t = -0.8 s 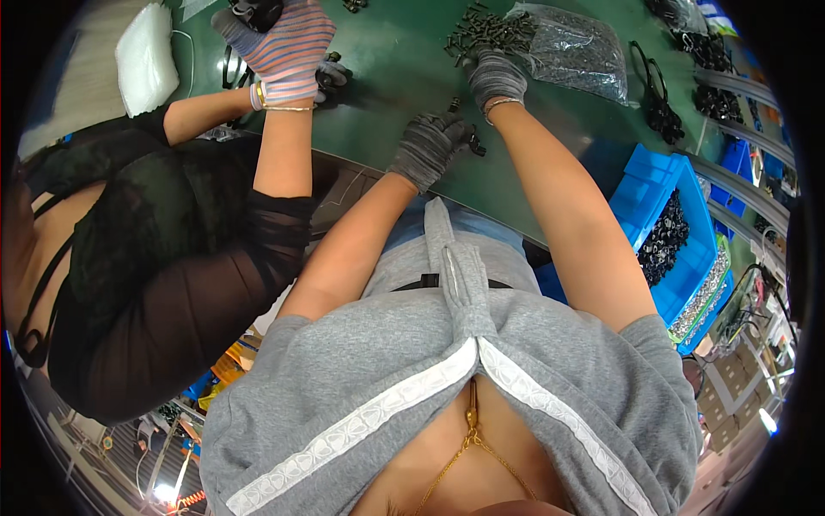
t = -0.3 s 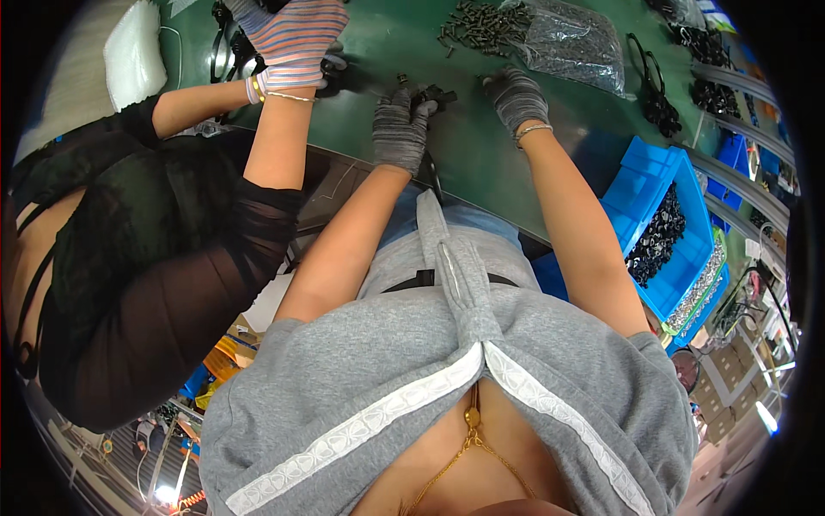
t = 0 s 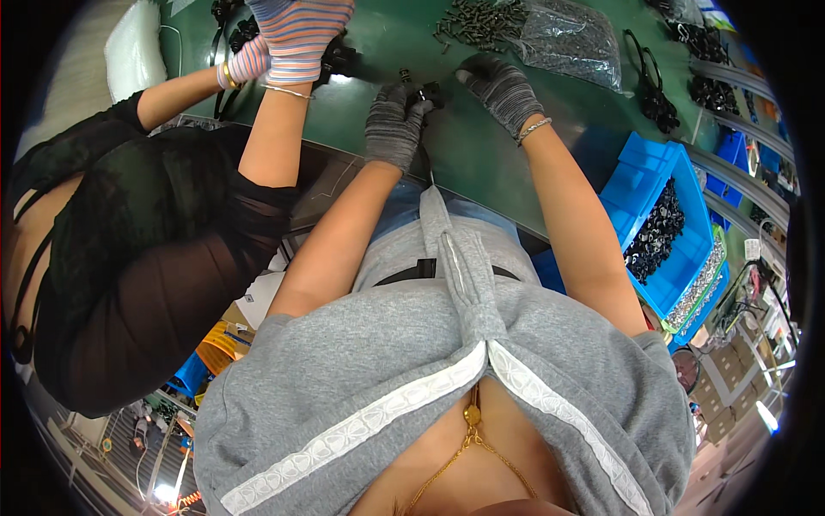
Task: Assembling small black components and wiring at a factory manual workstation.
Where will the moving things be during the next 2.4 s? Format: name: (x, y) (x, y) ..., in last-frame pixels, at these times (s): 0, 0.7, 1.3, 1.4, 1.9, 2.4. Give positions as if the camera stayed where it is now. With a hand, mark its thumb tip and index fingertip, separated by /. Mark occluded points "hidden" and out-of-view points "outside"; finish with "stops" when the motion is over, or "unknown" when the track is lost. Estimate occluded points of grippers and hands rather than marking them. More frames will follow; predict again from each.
left hand: (429, 105)/(416, 88) (425, 101)/(419, 87) (450, 52)/(450, 46) (446, 46)/(446, 42) (434, 93)/(432, 77) (434, 113)/(426, 97)
right hand: (456, 78)/(461, 67) (443, 94)/(437, 85) (450, 90)/(444, 88) (448, 88)/(444, 88) (452, 89)/(444, 81) (446, 98)/(444, 90)

